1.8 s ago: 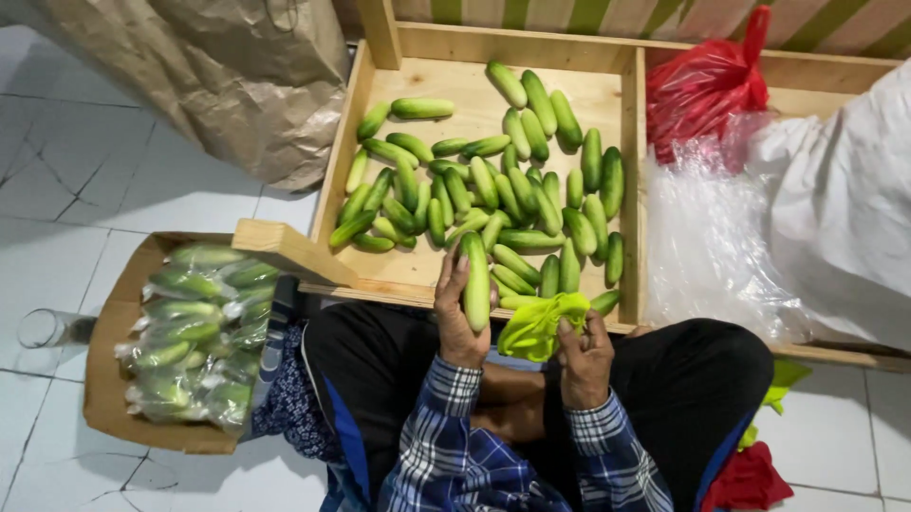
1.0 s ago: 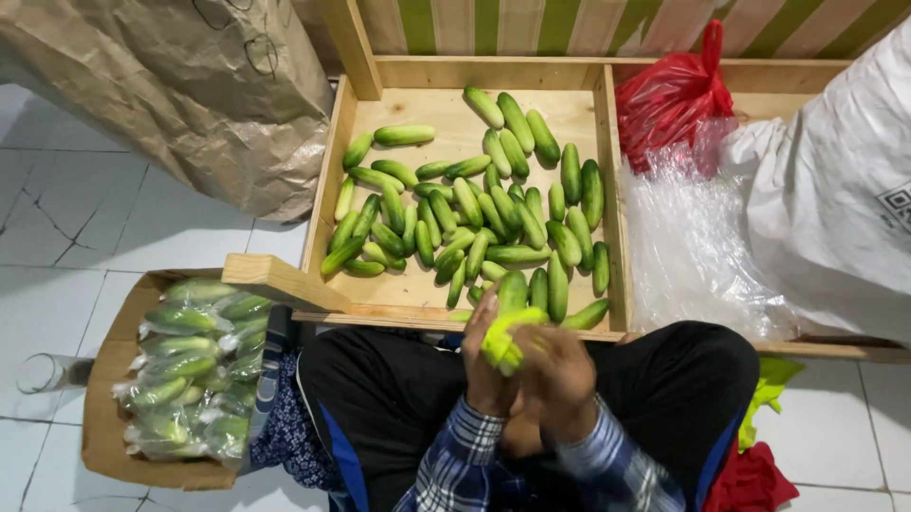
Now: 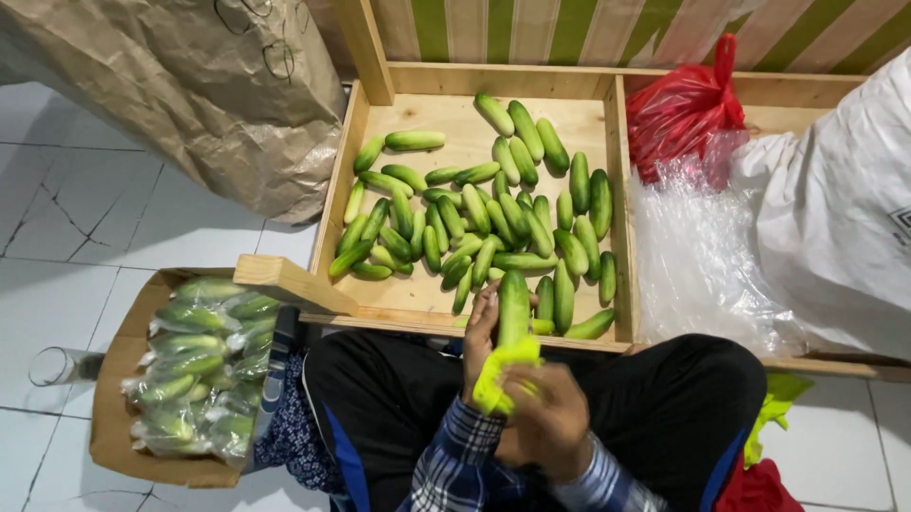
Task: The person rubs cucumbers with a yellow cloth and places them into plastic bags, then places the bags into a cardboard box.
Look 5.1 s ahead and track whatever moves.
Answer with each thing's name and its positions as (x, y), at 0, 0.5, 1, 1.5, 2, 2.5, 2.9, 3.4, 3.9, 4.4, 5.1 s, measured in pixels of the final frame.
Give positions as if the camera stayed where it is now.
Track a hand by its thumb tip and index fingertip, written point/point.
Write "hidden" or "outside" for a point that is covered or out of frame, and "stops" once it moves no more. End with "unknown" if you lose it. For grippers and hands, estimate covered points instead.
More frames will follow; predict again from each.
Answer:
green cucumber: (512, 313) (515, 316) (506, 316) (516, 315) (524, 305) (519, 338) (501, 332) (501, 330) (537, 309) (615, 271) (624, 290)
yellow cloth: (503, 374) (513, 368) (510, 369) (526, 358) (533, 341) (555, 302) (524, 361) (523, 370) (511, 361) stops
left hand: (495, 297)/(508, 285) (496, 304)/(507, 288) (495, 305)/(497, 289) (497, 304)/(509, 294) (510, 302)/(522, 293) (510, 312)/(527, 306) (485, 304)/(510, 301) (486, 302)/(507, 301) (528, 282)/(537, 278) (616, 244)/(614, 243) (633, 266)/(628, 270)
right hand: (504, 390)/(504, 387) (507, 433)/(504, 388) (510, 411)/(506, 383) (525, 399)/(523, 378) (532, 370)/(530, 354) (559, 309)/(558, 289) (530, 370)/(522, 352) (520, 374)/(516, 354) (667, 271)/(661, 262) (661, 268)/(675, 255) (651, 273)/(659, 270)

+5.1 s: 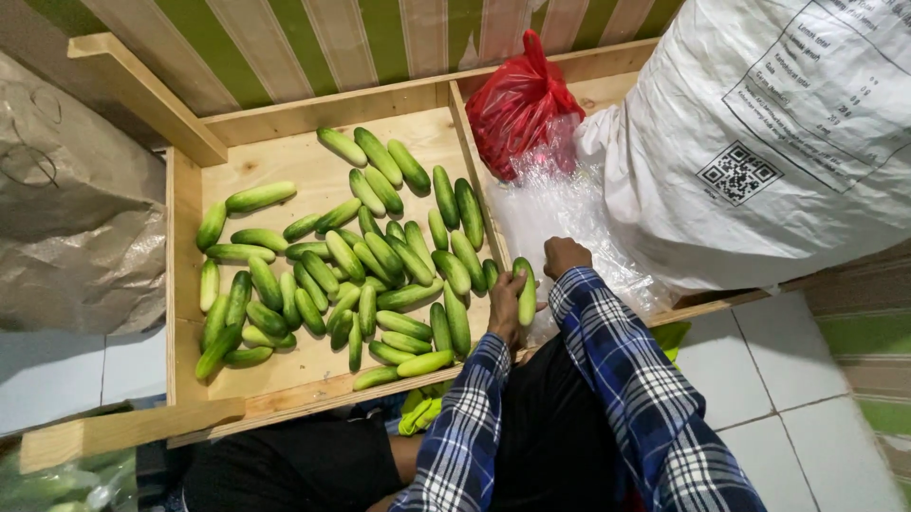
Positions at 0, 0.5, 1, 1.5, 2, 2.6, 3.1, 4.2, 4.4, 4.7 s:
green cucumber: (525, 292) (526, 295) (526, 296) (527, 297) (465, 298) (398, 354) (442, 349) (427, 357) (420, 369) (413, 374)
small clear plastic bag: hidden hidden hidden (554, 202) (446, 255) (364, 328) (350, 366) (352, 344) (354, 337) (355, 334)
left hand: (526, 268)/(525, 270) (526, 275)/(523, 274) (526, 278)/(523, 276) (527, 276)/(527, 274) (449, 280)/(466, 275) (382, 349)/(387, 331) (360, 376)/(335, 336) (367, 377)/(357, 373) (354, 386)/(343, 369) (367, 388)/(354, 378)
right hand: (547, 264)/(553, 259) (553, 258)/(564, 256) (543, 255)/(551, 254) (555, 224)/(558, 224) (482, 291)/(475, 281) (404, 362)/(408, 341) (462, 339)/(441, 333) (390, 365)/(407, 347) (381, 383)/(401, 358) (383, 383)/(399, 368)

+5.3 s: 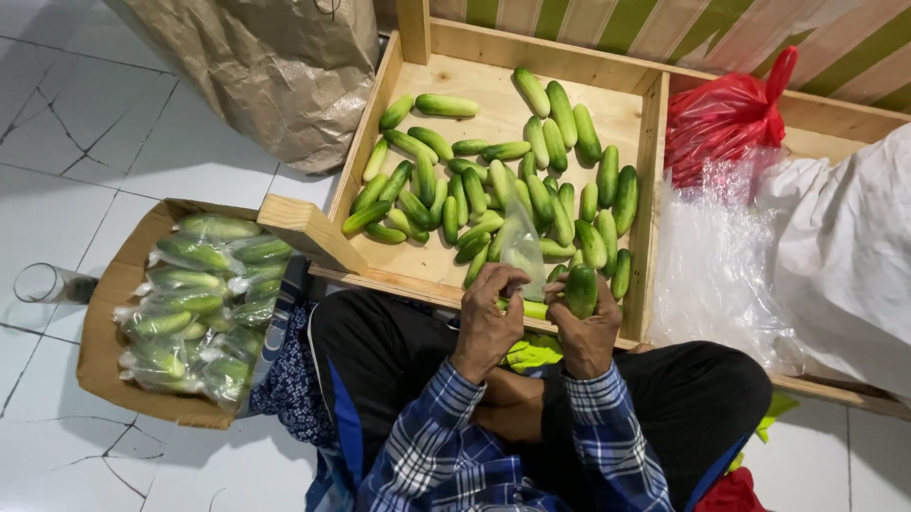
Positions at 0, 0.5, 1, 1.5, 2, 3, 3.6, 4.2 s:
green cucumber: (581, 290) (574, 290) (568, 287) (588, 293) (543, 292) (527, 290) (540, 286) (543, 288)
small clear plastic bag: (520, 246) (515, 270) (518, 268) (519, 291) (525, 289) (527, 287) (543, 282) (544, 285)
left hand: (517, 288)/(528, 279) (521, 294)/(530, 284) (497, 280)/(509, 273) (501, 279)/(506, 270) (515, 276)/(516, 274) (511, 265)/(505, 268) (531, 275)/(522, 275) (524, 274)/(521, 269)
right hand: (547, 294)/(562, 276) (544, 288)/(560, 273) (556, 293)/(565, 275) (588, 299)/(597, 265) (528, 309)/(549, 278) (558, 282)/(546, 278) (566, 282)/(570, 281) (580, 274)/(584, 266)

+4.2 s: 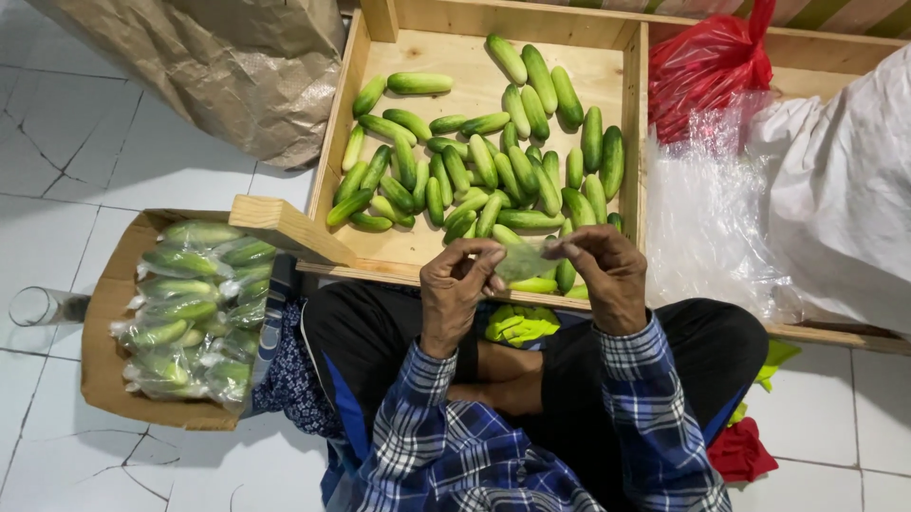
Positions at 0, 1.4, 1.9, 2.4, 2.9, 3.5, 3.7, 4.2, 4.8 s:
green cucumber: (522, 263) (537, 277) (531, 293) (524, 310) (518, 327) (501, 341) (505, 337) (499, 333) (505, 323)
small clear plastic bag: (524, 260) (538, 271) (545, 293) (553, 286) (523, 321) (507, 335) (510, 330) (506, 320) (533, 293)
left hand: (502, 251)/(499, 246) (532, 255)/(531, 259) (530, 271)/(550, 253) (540, 271)/(551, 283) (546, 302)/(536, 288) (541, 306)/(541, 305) (531, 305)/(538, 305) (519, 288)/(524, 295) (523, 288)/(525, 295)
right hand: (560, 245)/(563, 236) (547, 257)/(556, 249) (549, 289)/(557, 264) (552, 285)/(556, 274) (549, 313)/(555, 295) (536, 321)/(532, 286) (552, 315)/(542, 295) (549, 297)/(545, 268) (531, 299)/(537, 269)

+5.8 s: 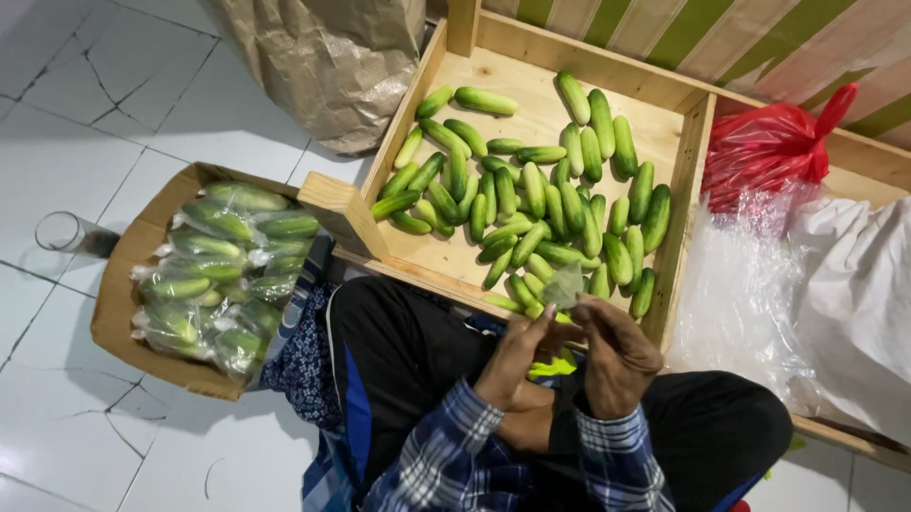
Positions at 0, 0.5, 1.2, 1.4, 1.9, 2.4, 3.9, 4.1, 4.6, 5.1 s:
green cucumber: (564, 286) (530, 275) (515, 272) (505, 255) (496, 274) hidden (515, 287) (509, 285) (504, 280) (506, 272)
small clear plastic bag: (562, 289) (533, 281) (516, 277) (508, 261) (497, 276) (491, 289) (512, 290) (509, 289) (503, 284) (509, 278)
left hand: (554, 306)/(585, 335) (538, 298)/(561, 288) (532, 285)/(536, 290) (523, 300)/(518, 300) (503, 294)/(511, 280) (483, 291)/(490, 282) (497, 308)/(498, 303) (501, 306)/(505, 296) (495, 306)/(501, 299) (506, 299)/(511, 289)
right hand: (582, 312)/(589, 301) (566, 332)/(571, 326) (534, 332)/(538, 325) (523, 331)/(526, 323) (514, 282)/(514, 277) (502, 286)/(501, 282) (498, 314)/(502, 299) (507, 306)/(510, 295) (505, 308)/(505, 307) (513, 299)/(512, 294)

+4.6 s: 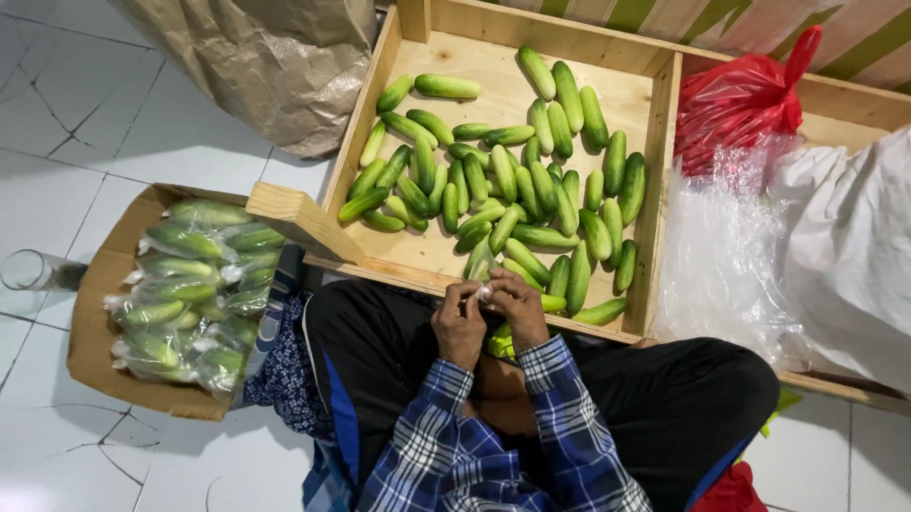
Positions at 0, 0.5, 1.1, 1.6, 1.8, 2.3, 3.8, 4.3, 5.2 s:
green cucumber: (480, 265) (480, 256) (474, 261) (477, 260) (477, 260) (477, 260) (323, 319) (189, 342) (157, 345)
small clear plastic bag: (480, 269) (483, 262) (477, 265) (479, 264) (478, 264) (478, 265) (316, 318) (181, 343) (153, 344)
left hand: (473, 292)/(478, 284) (483, 284)/(486, 273) (487, 280)/(483, 274) (479, 284)/(478, 282) (476, 279)/(474, 283) (475, 280)/(475, 286) (253, 315)/(257, 317) (110, 350)/(119, 354) (104, 351)/(99, 356)
right hand: (484, 293)/(485, 292) (490, 284)/(489, 278) (489, 275)/(484, 271) (489, 276)/(488, 273) (483, 279)/(484, 272) (479, 277)/(479, 271) (335, 349)/(330, 292) (208, 356)/(223, 333) (189, 360)/(194, 336)

